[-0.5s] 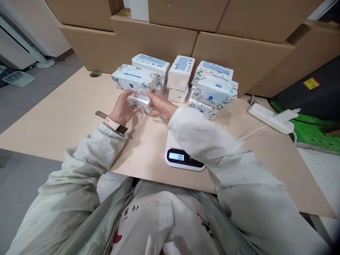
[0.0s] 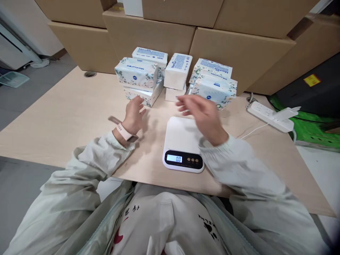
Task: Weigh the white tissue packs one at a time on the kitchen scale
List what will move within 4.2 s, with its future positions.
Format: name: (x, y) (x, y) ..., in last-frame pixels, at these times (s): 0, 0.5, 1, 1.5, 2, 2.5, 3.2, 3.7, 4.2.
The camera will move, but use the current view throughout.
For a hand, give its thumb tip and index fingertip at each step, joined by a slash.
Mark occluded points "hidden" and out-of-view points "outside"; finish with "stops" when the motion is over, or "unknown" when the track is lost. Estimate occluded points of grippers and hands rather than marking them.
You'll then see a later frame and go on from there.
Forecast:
white floral tissue pack: (214, 89) (217, 94) (190, 123) (190, 123) (190, 123) (190, 123) (154, 111) (135, 103) (135, 103)
left hand: (143, 97)/(142, 95) (197, 81)/(210, 87) (155, 130)/(162, 118) (149, 127)/(159, 117) (151, 126)/(160, 118) (152, 128)/(164, 118) (133, 113)/(138, 108) (134, 104)/(119, 91) unknown
right hand: (185, 97)/(176, 98) (248, 99)/(232, 87) (225, 142)/(222, 125) (242, 139)/(230, 127) (241, 139)/(228, 129) (240, 140)/(224, 131) (178, 131)/(172, 112) (178, 112)/(173, 113) (225, 105)/(210, 104)

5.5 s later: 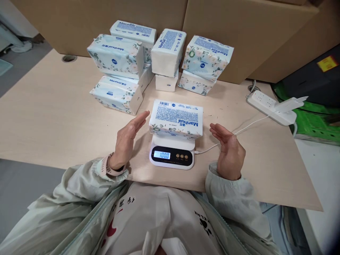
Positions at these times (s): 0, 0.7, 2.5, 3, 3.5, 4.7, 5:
white floral tissue pack: (207, 57) (207, 57) (207, 57) (207, 58) (208, 58) (178, 122) (179, 121)
left hand: (133, 124)/(146, 113) (136, 123)/(149, 114) (135, 90)/(143, 76) unknown
right hand: (234, 135)/(215, 126) (229, 136)/(212, 131) (229, 63)/(211, 66) (234, 71)/(214, 72) (237, 57)/(211, 63) (198, 142)/(198, 117) (234, 141)/(225, 119)

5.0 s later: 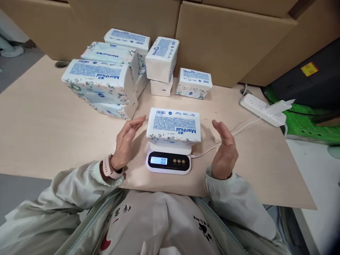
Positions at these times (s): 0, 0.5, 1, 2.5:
right hand: (229, 146)/(220, 124) (226, 138)/(221, 134) (224, 136)/(220, 133) (231, 137)/(221, 135)

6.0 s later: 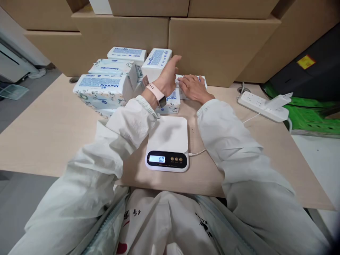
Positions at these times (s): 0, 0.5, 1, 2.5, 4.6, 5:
white floral tissue pack: (191, 86) (203, 94) (194, 104) (171, 122) (160, 89) (159, 89)
white floral tissue pack: (156, 64) (156, 64) (156, 64) (156, 64) hidden (211, 98)
right hand: (180, 83)/(177, 81) (217, 78)/(208, 81) unknown

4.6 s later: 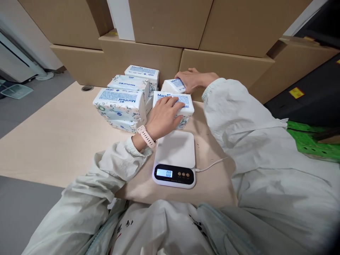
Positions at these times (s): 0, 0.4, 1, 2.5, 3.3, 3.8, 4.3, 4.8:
white floral tissue pack: hidden (217, 116) (233, 111) (181, 144) stops
left hand: (179, 116)/(184, 107) (196, 113)/(197, 100) unknown

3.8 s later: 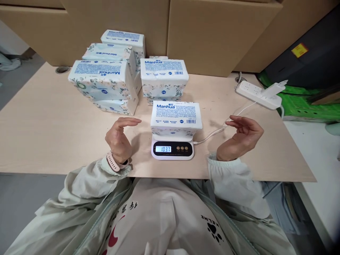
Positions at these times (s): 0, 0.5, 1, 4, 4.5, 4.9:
white floral tissue pack: (158, 58) (158, 58) (158, 58) (178, 66) outside (257, 53)
left hand: (113, 128)/(137, 126) (119, 125)/(139, 126) (127, 121)/(142, 123) (177, 29)/(170, 50) outside (197, 77)/(193, 36)
right hand: (255, 134)/(241, 120) (254, 133)/(238, 120) (237, 128)/(220, 121) (188, 55)/(185, 74) unknown

